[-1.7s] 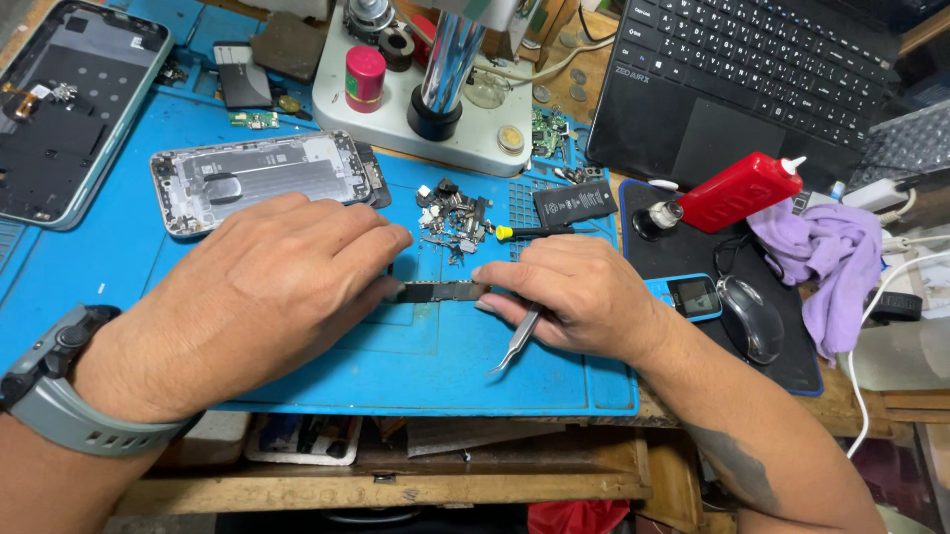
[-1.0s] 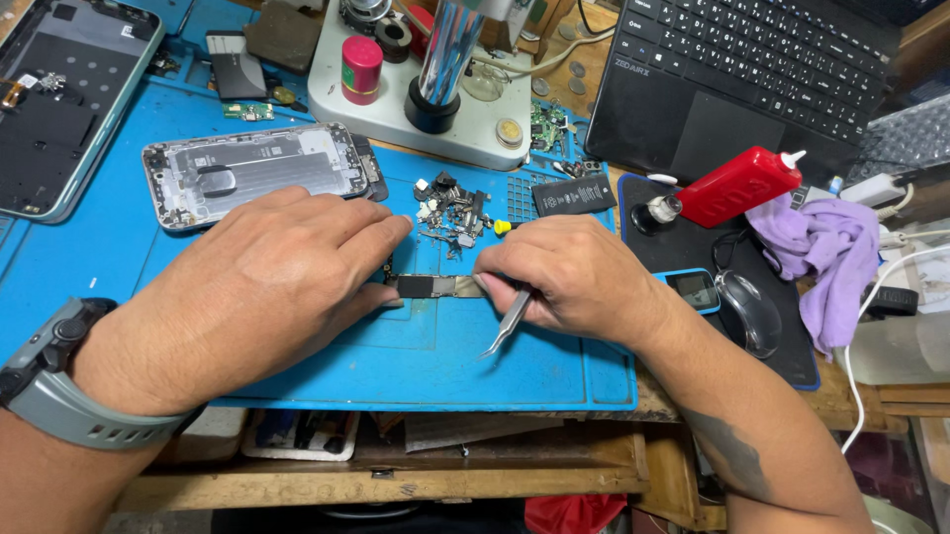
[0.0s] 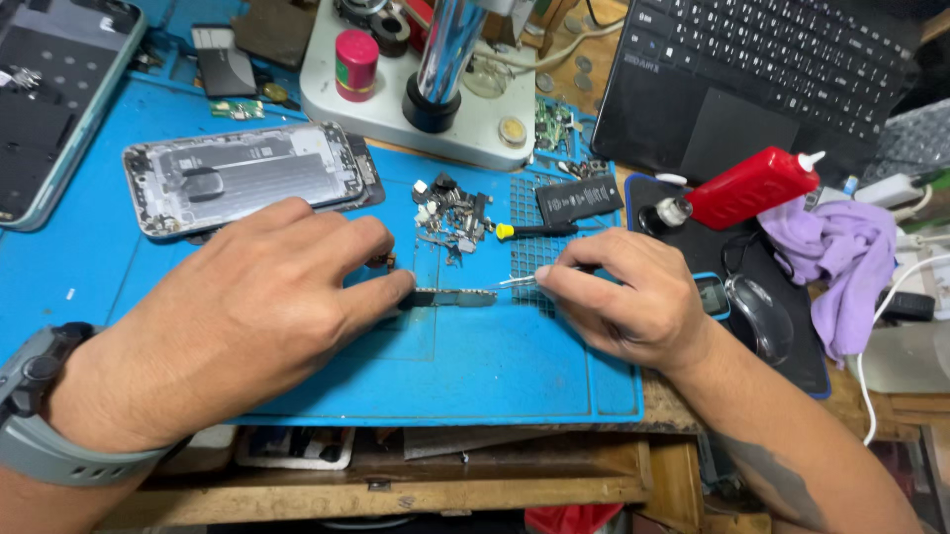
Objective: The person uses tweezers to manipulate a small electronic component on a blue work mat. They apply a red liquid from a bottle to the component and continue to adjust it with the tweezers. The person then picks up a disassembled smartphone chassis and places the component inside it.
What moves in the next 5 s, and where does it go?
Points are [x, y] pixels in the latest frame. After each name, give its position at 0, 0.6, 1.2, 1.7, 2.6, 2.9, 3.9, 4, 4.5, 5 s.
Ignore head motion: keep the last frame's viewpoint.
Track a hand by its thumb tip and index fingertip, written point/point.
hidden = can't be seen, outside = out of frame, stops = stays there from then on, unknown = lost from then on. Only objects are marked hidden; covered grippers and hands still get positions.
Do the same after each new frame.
curved metal tweezers: [537, 277] [530, 285] [531, 286] [529, 287] [562, 287] [535, 358] [526, 255] [527, 262] stops
left hand: [350, 310]/[404, 277] [361, 324]/[397, 287] [371, 323]/[391, 295] [366, 323]/[391, 295] [366, 310]/[430, 235] [355, 304]/[392, 327] [406, 313]/[399, 291] [404, 307]/[395, 286] [396, 306]/[383, 290] [389, 302]/[375, 296]
right hand: [551, 284]/[544, 275] [534, 293]/[538, 280] [536, 298]/[535, 282] [534, 300]/[533, 284] [575, 258]/[579, 215] [538, 385]/[500, 379] [531, 267]/[532, 241] [537, 275]/[534, 250] [534, 277]/[538, 250] [529, 273]/[539, 251]

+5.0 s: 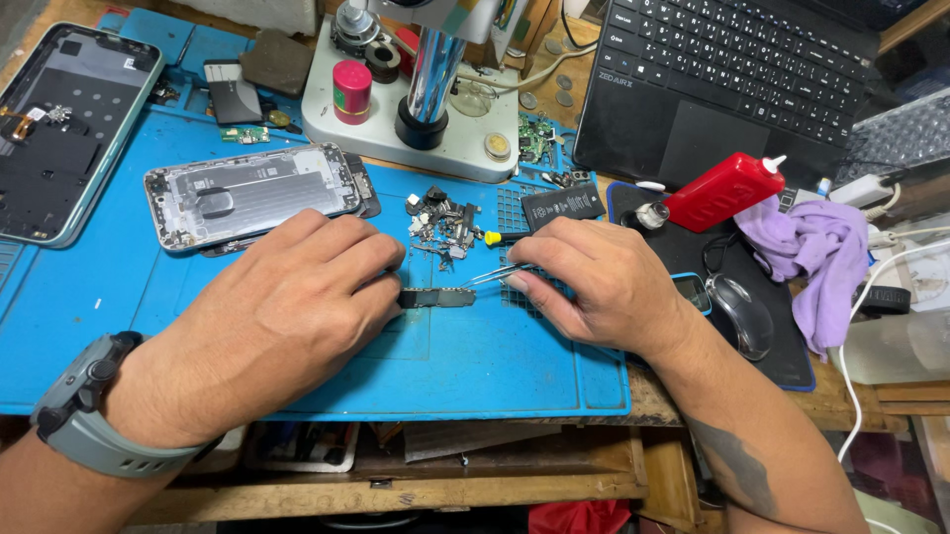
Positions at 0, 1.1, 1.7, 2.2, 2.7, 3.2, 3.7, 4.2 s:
narrow phone logic board: [426, 298] [434, 321] [442, 308] [447, 307] [452, 304] [441, 304] [447, 306] [440, 313]
curved metal tweezers: [508, 271] [524, 258] [552, 274] [526, 268] [499, 262] [525, 288] [701, 82] hidden
left hand: [377, 309]/[365, 304] [368, 331]/[372, 325] [373, 321]/[381, 314] [386, 317]/[385, 314] [379, 316]/[379, 315] [376, 314]/[377, 313] [385, 317]/[383, 314] [379, 324]/[381, 321]
right hand: [512, 280]/[519, 259] [523, 268]/[532, 246] [530, 293]/[524, 240] [471, 196]/[538, 208] [527, 256]/[506, 184] [508, 210]/[511, 161] [624, 108]/[561, 118] [532, 291]/[495, 238]

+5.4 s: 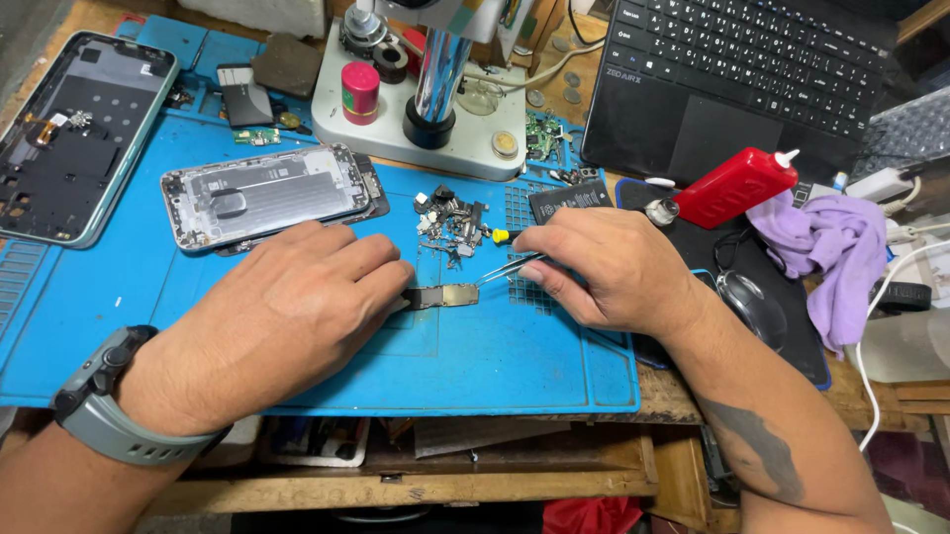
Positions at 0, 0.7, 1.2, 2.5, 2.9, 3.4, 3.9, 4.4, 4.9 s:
curved metal tweezers: [518, 266] [522, 260] [515, 263] [482, 269] [484, 268] [482, 273] [476, 280] stops
left hand: [379, 307]/[383, 298] [397, 316]/[376, 302] [388, 311]/[382, 298] [382, 314]/[372, 300] [383, 317]/[369, 306] [382, 315]/[368, 309] stops
right hand: [525, 274]/[522, 248] [524, 274]/[529, 251] [518, 275]/[524, 251] [490, 277]/[495, 259] [491, 277]/[500, 259] [489, 278]/[498, 264] [482, 293]/[493, 276] stops

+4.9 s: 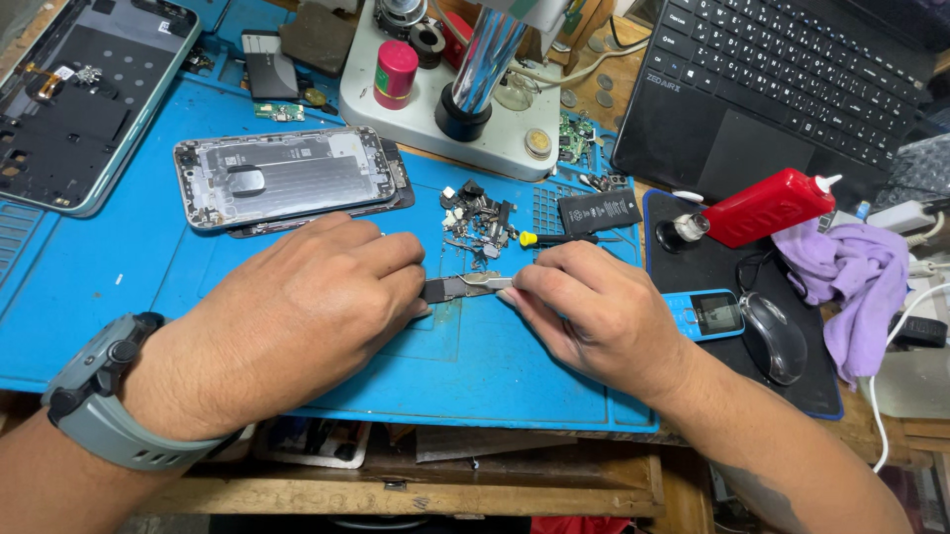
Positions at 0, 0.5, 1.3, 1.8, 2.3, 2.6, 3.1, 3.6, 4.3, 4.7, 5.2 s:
narrow phone logic board: [450, 288] [450, 294] [443, 296] [443, 297] [457, 306] [455, 301] [472, 299] [467, 294] [436, 310] stops
curved metal tweezers: [505, 283] [502, 286] [482, 291] [478, 292] [486, 295] [492, 294] [542, 318] [581, 325] [528, 293] [524, 298] [520, 300]
left hand: [403, 308]/[390, 304] [420, 316]/[418, 226] [415, 314]/[401, 258] [420, 315]/[407, 257] [427, 338]/[419, 237] [421, 332]/[418, 236] [443, 331]/[518, 229] [488, 283]/[499, 257] [436, 344]/[413, 309] [435, 338]/[412, 313] unknown
right hand: [506, 298]/[521, 282] [506, 300]/[521, 284] [486, 305]/[497, 292] [480, 308]/[494, 292] [491, 307]/[506, 292] [497, 306]/[510, 289] [511, 310]/[517, 293] [567, 354]/[573, 301] [536, 306]/[537, 284] [532, 312]/[531, 289] [528, 314]/[527, 290]

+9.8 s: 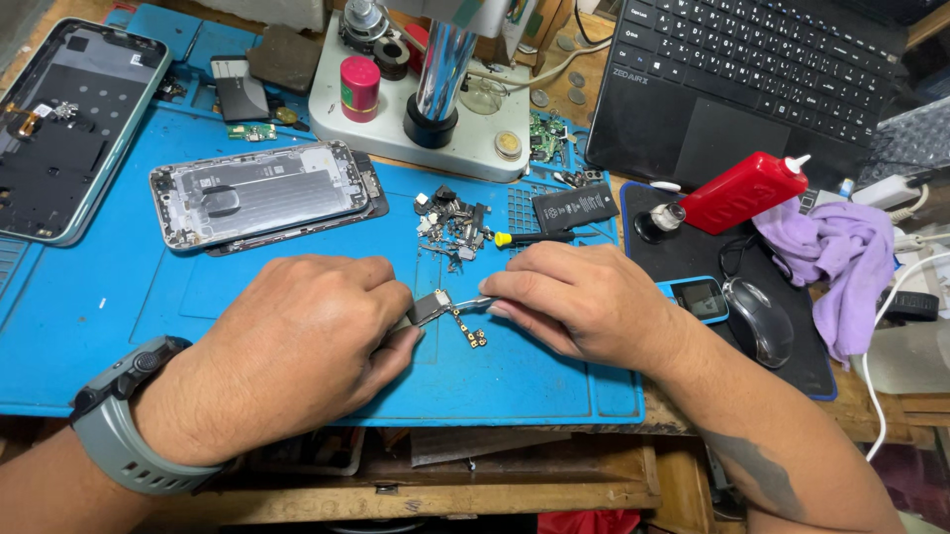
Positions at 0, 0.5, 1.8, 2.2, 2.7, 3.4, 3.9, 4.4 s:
narrow phone logic board: [422, 311] [408, 324] [427, 315] [431, 312] [432, 311] [432, 312] [439, 322] [432, 323]
curved metal tweezers: [488, 300] [493, 297] [492, 336] [487, 357] [481, 395] [486, 392] [517, 351] [491, 367]
left hand: [412, 342]/[389, 322] [365, 363]/[343, 332] [387, 335]/[361, 327] [389, 334]/[364, 326] [389, 334]/[364, 326] [389, 334]/[368, 326] [391, 363]/[372, 326] [396, 350]/[373, 330]
right hand: [497, 312]/[490, 290] [501, 308]/[497, 285] [461, 333]/[464, 303] [452, 346]/[457, 326] [447, 379]/[445, 352] [444, 374]/[448, 353] [475, 366]/[473, 320] [450, 351]/[450, 330]

